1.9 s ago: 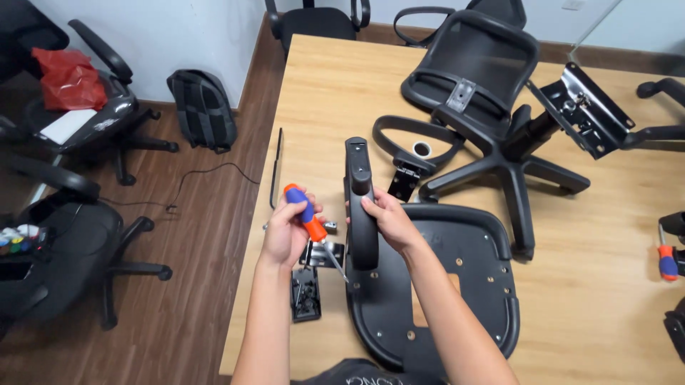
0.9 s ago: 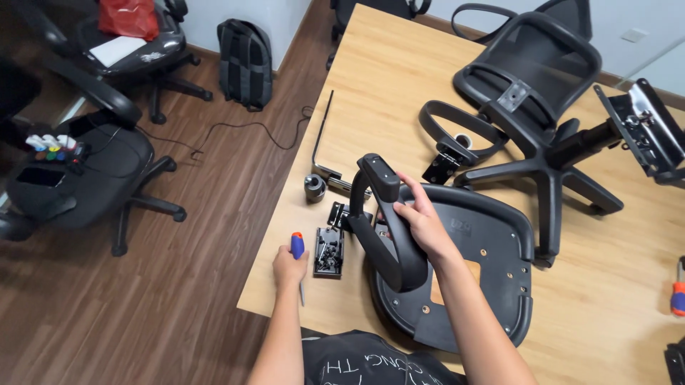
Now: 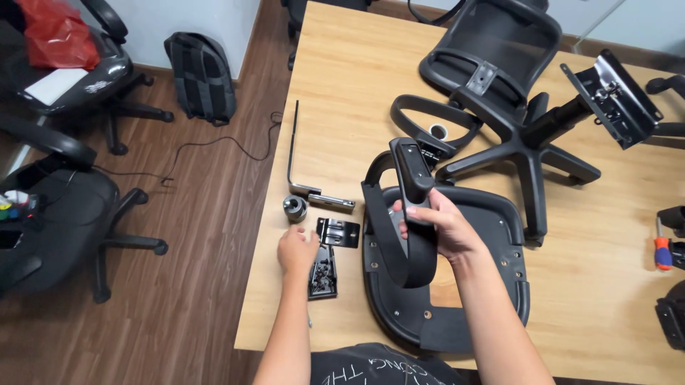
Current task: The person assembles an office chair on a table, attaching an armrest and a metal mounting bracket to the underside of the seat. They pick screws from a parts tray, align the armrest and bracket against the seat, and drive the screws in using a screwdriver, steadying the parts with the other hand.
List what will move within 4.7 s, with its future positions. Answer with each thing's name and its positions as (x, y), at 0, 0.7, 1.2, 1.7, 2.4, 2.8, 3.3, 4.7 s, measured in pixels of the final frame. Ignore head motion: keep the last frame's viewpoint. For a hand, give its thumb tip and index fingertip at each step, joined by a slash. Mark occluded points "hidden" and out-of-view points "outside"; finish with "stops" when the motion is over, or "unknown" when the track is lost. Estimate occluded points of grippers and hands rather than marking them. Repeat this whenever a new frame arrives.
black loop armrest: (402, 212) (420, 197) (428, 201) (414, 230) (415, 222) (415, 231) (408, 234) (398, 227)
black metal mounting bracket: (338, 232) (344, 219) (344, 202) (428, 178) (443, 192) (440, 196) (454, 183) (408, 201)
left hand: (315, 233)/(303, 233) (344, 222)/(322, 217) (325, 193)/(319, 200) (383, 176)/(380, 181) (397, 176)/(391, 185) (402, 178)/(385, 171) (411, 183)/(398, 177) (325, 223)/(322, 216)
right hand: (411, 210)/(404, 193) (426, 187)/(414, 180) (448, 182)/(421, 180) (417, 226)/(403, 197) (412, 201)/(403, 207) (425, 201)/(396, 219) (416, 204)/(404, 198) (383, 222)/(394, 224)

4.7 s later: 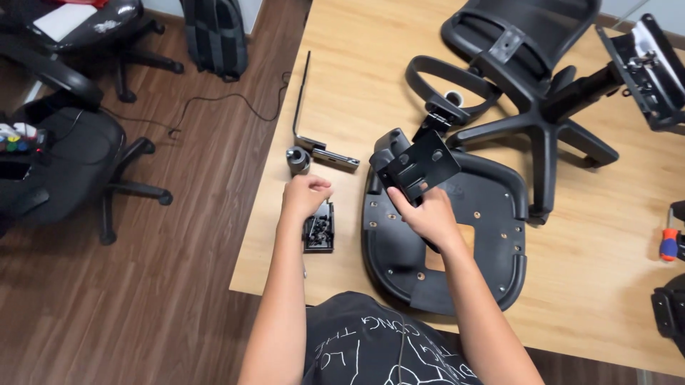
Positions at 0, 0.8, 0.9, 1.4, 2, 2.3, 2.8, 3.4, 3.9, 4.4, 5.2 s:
black loop armrest: (405, 198) (396, 201) (397, 202) (400, 203) (410, 217) (412, 219) stops
black metal mounting bracket: (418, 168) (426, 174) (431, 174) (439, 171) (439, 170) (438, 172) (435, 170) stops
small black screw: hidden hidden hidden (332, 205) (399, 174) (403, 177) hidden hidden hidden (395, 176) (392, 170)
left hand: (331, 192)/(327, 185) (331, 223)/(331, 220) (330, 221)/(331, 219) (333, 207)/(333, 203) (394, 179)/(396, 164) (399, 181)/(400, 170) (385, 179)/(398, 170) (399, 179)/(401, 170) (402, 184)/(401, 174) (403, 181)/(394, 161) (398, 181)/(389, 160)

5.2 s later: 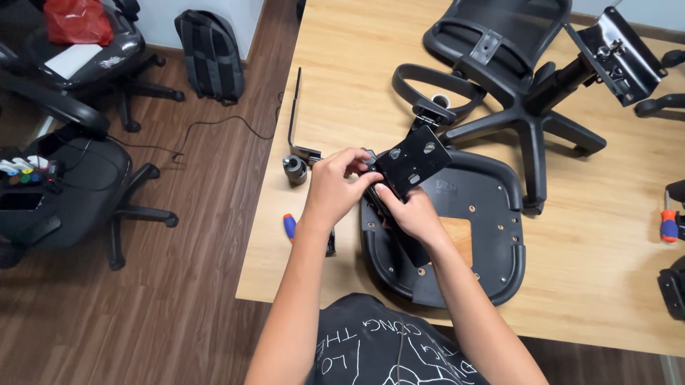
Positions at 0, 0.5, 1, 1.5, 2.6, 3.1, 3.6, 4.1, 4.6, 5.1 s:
orange and blue screwdriver: (290, 230) (290, 230) (276, 224) (285, 237) stops
black loop armrest: (396, 217) (384, 215) (374, 203) (368, 200) (367, 198) (368, 198) (370, 197) (371, 203) (369, 215) (385, 210)
black metal mounting bracket: (412, 161) (403, 165) (396, 168) (402, 168) (405, 166) (408, 166) (409, 163) (410, 169) (415, 170) (427, 167)
small black screw: (370, 166) (365, 175) (362, 175) (364, 174) (366, 169) (368, 170) (370, 165) (372, 174) (379, 173) (385, 168)
left hand: (377, 176)/(368, 157) (326, 191)/(329, 170) (294, 213)/(295, 199) (316, 232)/(316, 215) (310, 229)/(313, 221) (324, 233)/(321, 223) (325, 233)/(321, 226) (327, 224)/(318, 218) (325, 200)/(319, 200) (363, 165)/(366, 187)
right hand: (378, 187)/(377, 186) (372, 189)/(375, 201) (364, 190)/(371, 200) (367, 190)/(369, 194) (370, 185)/(370, 193) (372, 186)/(372, 193) (374, 183)/(373, 190) (372, 195)/(376, 198) (383, 195)/(379, 198) (390, 190)/(391, 179)

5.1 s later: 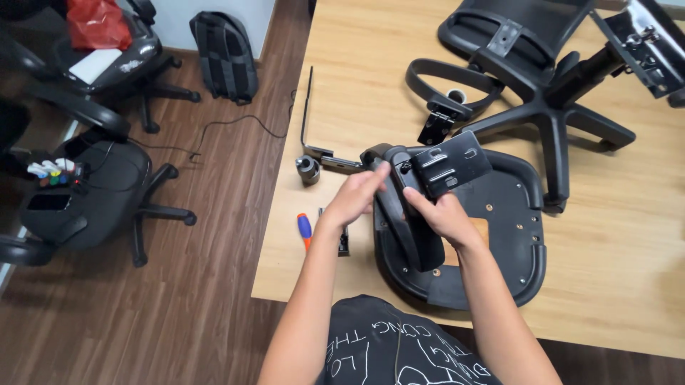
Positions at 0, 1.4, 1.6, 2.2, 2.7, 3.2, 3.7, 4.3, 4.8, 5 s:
black loop armrest: (405, 211) (419, 194) (420, 200) (425, 212) (425, 216) (423, 224) stops
black metal mounting bracket: (447, 166) (448, 165) (449, 164) (448, 156) (446, 159) (447, 161) (445, 158) stops
small black screw: hidden hidden (403, 186) (425, 188) (424, 189) (429, 188) (423, 188) (420, 184) (417, 182) (413, 183)
left hand: (381, 165)/(385, 188) (381, 171)/(394, 162) (400, 187)/(407, 170) (418, 191)/(425, 180) (416, 191)/(424, 184) (415, 192)/(428, 184) (420, 192)/(419, 183) (423, 189)/(419, 179) (423, 189)/(416, 179) (417, 189)/(414, 171)
right hand: (409, 191)/(410, 179) (414, 202)/(415, 199) (412, 200)/(410, 194) (413, 197)/(410, 187) (411, 200)/(408, 194) (408, 214)/(409, 190) (409, 214)/(408, 188) (410, 212)/(406, 191) (411, 212)/(406, 192) (413, 211)/(409, 182)

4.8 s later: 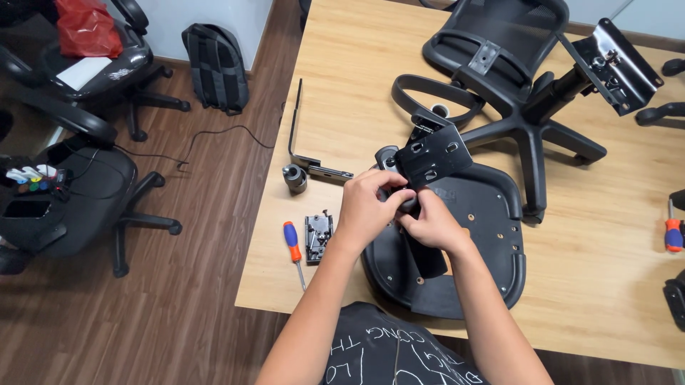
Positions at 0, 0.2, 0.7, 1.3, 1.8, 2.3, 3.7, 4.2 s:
orange and blue screwdriver: (293, 246) (293, 246) (293, 246) (293, 246) (293, 246) (293, 246) (281, 226) (336, 155)
black metal mounting bracket: (430, 158) (433, 160) (431, 158) (430, 159) (428, 157) (427, 160) (422, 171) (421, 179)
small black screw: (391, 161) hidden hidden hidden hidden hidden (385, 178) (381, 185)
small black screw: (405, 187) (400, 188) (400, 187) (401, 189) (400, 189) (399, 191) (398, 202) (395, 212)
left hand: (411, 193)/(404, 184) (405, 194)/(402, 176) (414, 194)/(396, 177) (404, 195)/(399, 174) (409, 196)/(392, 181) (404, 197)/(397, 178) (283, 217)/(273, 218) (341, 156)/(309, 133)
right hand: (399, 217)/(394, 198) (401, 216)/(398, 188) (403, 216)/(401, 194) (403, 214)/(399, 187) (401, 216)/(397, 198) (404, 217)/(399, 184) (397, 224)/(399, 206) (395, 235)/(395, 209)

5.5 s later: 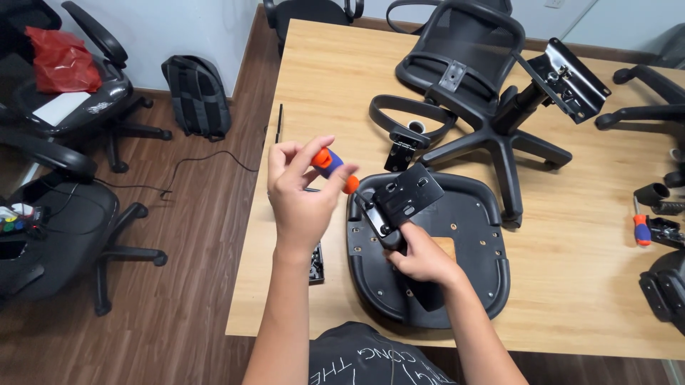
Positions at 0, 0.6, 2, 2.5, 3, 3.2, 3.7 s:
orange and blue screwdriver: (339, 174) (336, 167) (346, 157) (341, 161) (343, 158) (351, 156) (342, 155)
left hand: (353, 169)/(333, 137) (334, 166)/(323, 127) (353, 155)/(334, 115) (360, 157)/(336, 124) (361, 155)/(335, 119) (349, 154)/(342, 118) (360, 155)/(337, 120)

